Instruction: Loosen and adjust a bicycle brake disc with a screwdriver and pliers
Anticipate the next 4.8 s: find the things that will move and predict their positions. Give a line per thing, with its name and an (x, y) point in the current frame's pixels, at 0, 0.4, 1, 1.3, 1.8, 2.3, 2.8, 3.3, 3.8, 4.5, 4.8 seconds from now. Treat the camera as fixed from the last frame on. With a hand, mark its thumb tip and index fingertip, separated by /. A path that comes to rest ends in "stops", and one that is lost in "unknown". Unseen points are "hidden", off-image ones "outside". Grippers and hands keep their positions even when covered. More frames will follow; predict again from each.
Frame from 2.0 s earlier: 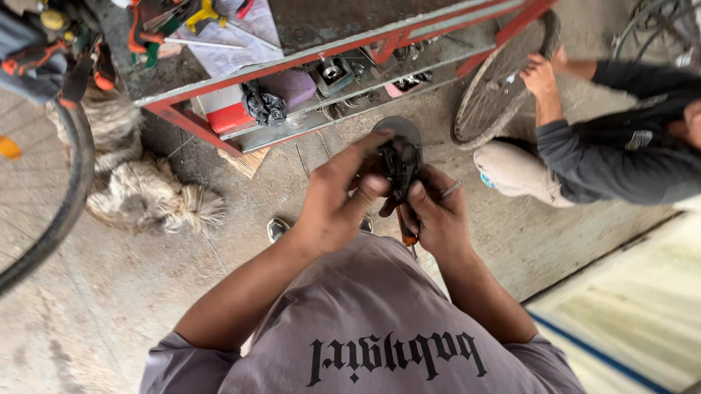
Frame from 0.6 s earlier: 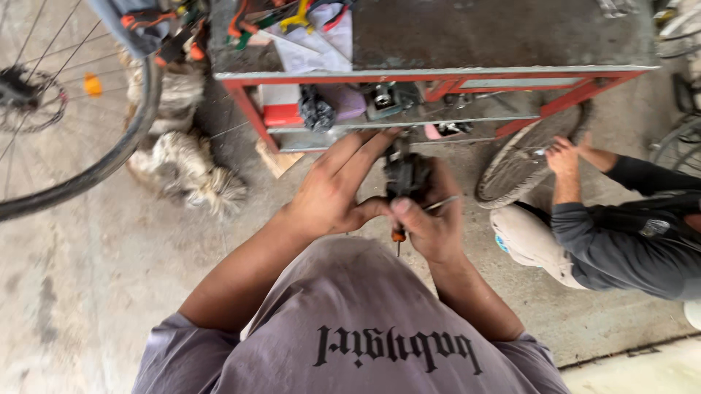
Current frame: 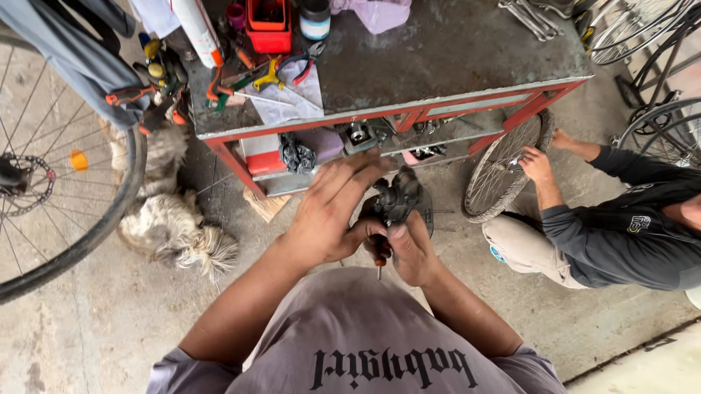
black bicycle brake caliper: (398, 197) (388, 196) (378, 200) (367, 209) (359, 205) (356, 209) (358, 209) (363, 209) (359, 199) (353, 210) (358, 219)
orange and black T-handle screwdriver: (380, 252) (383, 268) (391, 265) (398, 240) (407, 203) (401, 203) (397, 202) (395, 204) (383, 207) (365, 279) (372, 275)
left hand: (393, 234)/(384, 163) (359, 212)/(385, 163) (345, 215)/(374, 166) (346, 174)/(361, 195) (346, 175)/(360, 205) (336, 179)/(365, 192) (341, 186)/(366, 183) (346, 187)/(365, 180) (351, 195)/(357, 169) (349, 228)/(342, 176) (356, 240)/(352, 196)
right hand: (384, 223)/(372, 241) (393, 226)/(372, 238) (362, 234)/(383, 263) (348, 230)/(385, 245) (341, 223)/(373, 229) (349, 224)/(362, 209) (370, 223)/(360, 185) (361, 221)/(354, 197) (347, 230)/(353, 235) (346, 250)/(345, 269) (348, 241)/(345, 235)

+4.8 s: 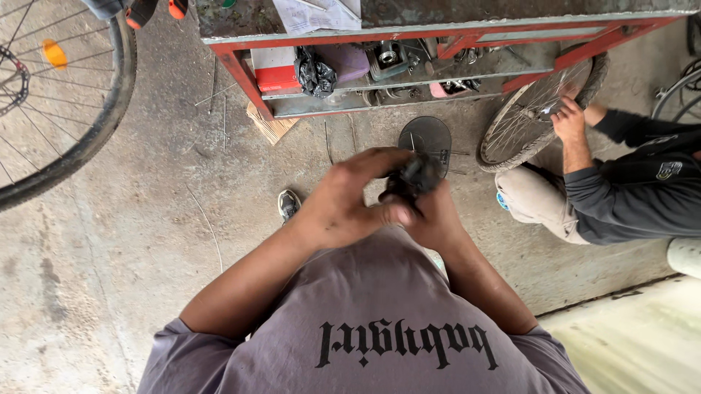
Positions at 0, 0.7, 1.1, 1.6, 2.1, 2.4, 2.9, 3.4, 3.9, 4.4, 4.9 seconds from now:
black bicycle brake caliper: (413, 178) (416, 184) (430, 206) (433, 222) (419, 199) (410, 187) (393, 171) (366, 156) (370, 151) (382, 157) (388, 168)
orange and black T-handle screwdriver: (418, 243) (443, 238) (459, 235) (460, 229) (451, 230) (441, 224) (432, 220) (415, 244) (422, 216) (467, 193) (477, 197)
left hand: (419, 212)/(416, 154) (406, 167)/(418, 153) (411, 220)/(427, 183) (422, 240)/(433, 211) (402, 204)/(408, 182) (393, 191)/(399, 172) (368, 151)/(372, 144) (346, 155)/(376, 132) (350, 132)/(390, 132) (356, 123)/(404, 153) (368, 139)/(401, 162)
right hand: (391, 198)/(386, 190) (441, 205)/(428, 163) (415, 245)/(445, 184) (405, 263)/(437, 203) (399, 237)/(438, 189) (398, 230)/(431, 178) (401, 204)/(419, 164) (409, 194)/(396, 178) (416, 241)/(404, 197) (456, 199)/(456, 180) (460, 201)/(483, 171)

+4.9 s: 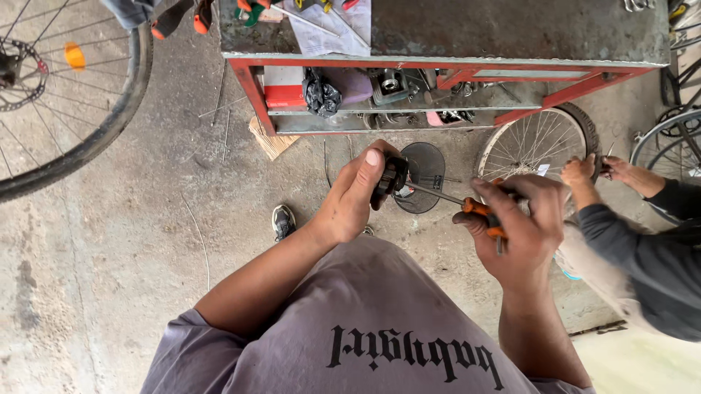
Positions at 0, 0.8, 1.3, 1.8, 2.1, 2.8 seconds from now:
black bicycle brake caliper: (390, 177) (366, 160) (340, 165) (326, 169) (318, 164) (287, 190)
orange and black T-handle screwdriver: (471, 208) (439, 215) (429, 199) (427, 203) (418, 214) (385, 218)
left hand: (373, 149)/(402, 173) (349, 146)/(383, 145) (322, 153)/(353, 164) (302, 161)/(343, 150) (290, 159)/(335, 151) (263, 185)/(308, 174)
right hand: (455, 210)/(476, 184) (446, 244)/(456, 217) (450, 202)/(449, 204) (455, 187)/(423, 164) (450, 248)/(447, 167) (403, 201)/(391, 217)

